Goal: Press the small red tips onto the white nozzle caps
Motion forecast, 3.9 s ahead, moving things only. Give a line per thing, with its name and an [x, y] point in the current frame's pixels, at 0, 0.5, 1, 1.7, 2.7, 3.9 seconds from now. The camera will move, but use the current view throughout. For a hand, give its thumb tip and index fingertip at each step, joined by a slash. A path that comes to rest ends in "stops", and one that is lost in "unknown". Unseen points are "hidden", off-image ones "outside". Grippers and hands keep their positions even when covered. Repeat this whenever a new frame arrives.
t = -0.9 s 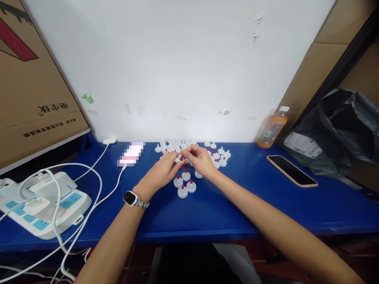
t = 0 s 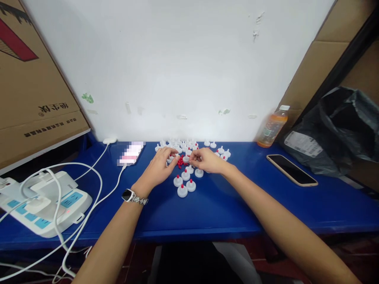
white nozzle cap: hidden [171, 159] [173, 159] [174, 157] [178, 158] [184, 161]
left hand: [179, 157]/[179, 154] [179, 158]/[179, 158] [181, 161]/[181, 156] [178, 160]/[177, 155] [183, 162]/[183, 154] [169, 154]/[169, 157]
right hand: [192, 163]/[191, 165] [186, 155]/[186, 155] [185, 156]/[185, 158] [185, 167]/[187, 166] [179, 152]/[181, 154] [180, 146]/[180, 144]

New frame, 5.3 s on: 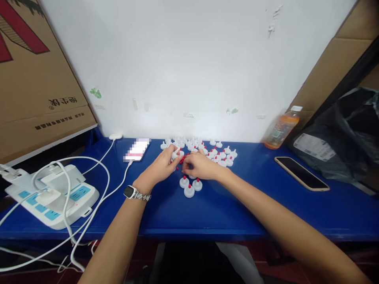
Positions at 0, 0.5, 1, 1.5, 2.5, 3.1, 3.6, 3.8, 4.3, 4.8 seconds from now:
white nozzle cap: [175, 155] [174, 154] [169, 152] [180, 156] [192, 163] [190, 160] [190, 160] hidden hidden hidden
white nozzle cap: hidden hidden hidden hidden hidden hidden [177, 146] [172, 151] [167, 151] [180, 156]
left hand: [182, 156]/[179, 157] [181, 156]/[176, 158] [176, 155]/[173, 154] [187, 159]/[186, 158] [176, 152]/[174, 154] [173, 153]/[172, 157] [178, 154]/[175, 144] [177, 154]/[176, 152] [172, 152]/[170, 155] [186, 158]/[185, 154]
right hand: [185, 171]/[187, 173] [183, 172]/[183, 170] [177, 171]/[179, 173] [185, 151]/[187, 153] [193, 158]/[196, 161] [186, 144]/[186, 143] [179, 141]/[178, 144] [180, 149]/[178, 152] [179, 169]/[180, 171] [185, 146]/[186, 150]

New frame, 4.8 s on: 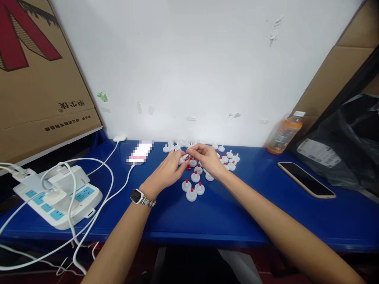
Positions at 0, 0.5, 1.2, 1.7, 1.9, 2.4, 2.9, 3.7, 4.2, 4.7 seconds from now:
white nozzle cap: hidden hidden hidden [178, 149] [179, 152] [175, 153] [173, 151] [176, 155] [181, 156] [189, 159]
left hand: [189, 161]/[188, 158] [191, 161]/[192, 155] [162, 142]/[170, 149] [173, 148]/[174, 153] [183, 157]/[181, 149] [181, 155]/[180, 152] [177, 153]/[178, 151] [181, 155]/[180, 154] [186, 158]/[184, 155] [192, 163]/[193, 157]
right hand: [188, 150]/[189, 153] [185, 153]/[190, 155] [175, 164]/[175, 164] [180, 147]/[179, 148] [180, 146]/[180, 149] [183, 166]/[184, 165] [179, 159]/[180, 162] [187, 169]/[186, 169] [190, 153]/[191, 155] [191, 154]/[196, 155]

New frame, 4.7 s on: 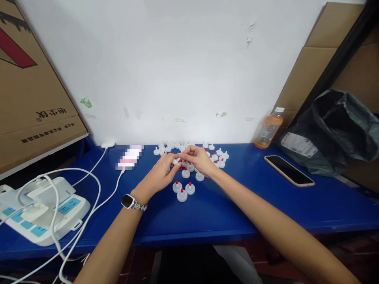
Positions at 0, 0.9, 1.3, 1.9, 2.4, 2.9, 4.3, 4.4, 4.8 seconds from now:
white nozzle cap: [176, 161] [183, 164] [184, 163] hidden hidden hidden hidden hidden hidden
white nozzle cap: hidden hidden [181, 151] [170, 160] [170, 160] [172, 161] hidden hidden hidden
left hand: [180, 164]/[181, 158] [161, 150]/[168, 152] [169, 155]/[170, 158] [175, 162]/[175, 159] [175, 163]/[175, 159] [178, 163]/[178, 159] [169, 154]/[166, 143] [167, 154]/[167, 147] [157, 153]/[160, 151]
right hand: [178, 156]/[184, 157] [184, 163]/[185, 163] [182, 148]/[182, 149] [182, 169]/[184, 169] [182, 168]/[183, 169] [181, 154]/[181, 152] [181, 146]/[183, 146] [180, 148]/[179, 148] [171, 146]/[173, 146]

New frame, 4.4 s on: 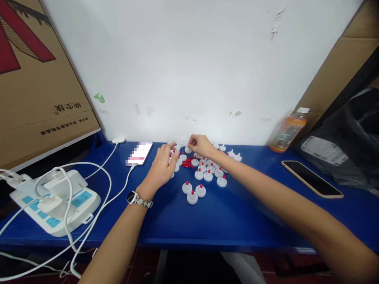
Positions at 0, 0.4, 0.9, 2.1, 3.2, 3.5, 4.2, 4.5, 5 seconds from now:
white nozzle cap: [188, 149] [183, 145] [178, 151] [187, 159] [187, 157] hidden hidden hidden hidden
left hand: [178, 152]/[178, 145] [168, 150]/[170, 148] [180, 156]/[178, 146] [192, 163]/[192, 159] [192, 160]/[188, 141] [186, 156]/[181, 140] [183, 156]/[184, 156] [183, 157]/[184, 157] [188, 163]/[188, 156]
right hand: [190, 146]/[190, 147] [181, 145]/[182, 144] [179, 145]/[181, 147] [191, 150]/[193, 151] [193, 151]/[200, 154] [193, 140]/[199, 142] [189, 142]/[190, 144] [192, 143]/[191, 143] [190, 154]/[189, 157]

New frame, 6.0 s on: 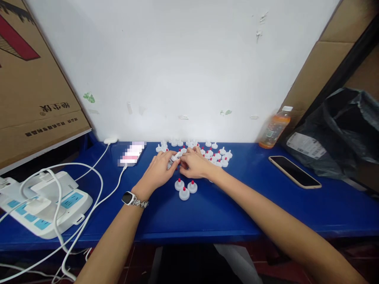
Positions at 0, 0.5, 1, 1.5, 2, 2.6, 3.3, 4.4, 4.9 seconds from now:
white nozzle cap: [175, 157] [181, 157] [183, 159] [181, 154] hidden hidden hidden hidden hidden
white nozzle cap: hidden hidden hidden hidden [176, 146] [164, 150] [167, 154] [178, 160] hidden
left hand: [179, 160]/[178, 155] [184, 161]/[186, 154] [187, 164]/[190, 156] [185, 161]/[184, 147] [163, 153]/[165, 155] [154, 158]/[158, 158] [171, 155]/[171, 156] [183, 163]/[183, 161] [173, 156]/[166, 141]
right hand: [183, 168]/[187, 170] [186, 150]/[191, 158] [187, 152]/[194, 160] [183, 148]/[187, 156] [178, 143]/[177, 144] [164, 148]/[164, 148] [176, 169]/[179, 169] [178, 152]/[186, 155] [178, 140]/[183, 142]

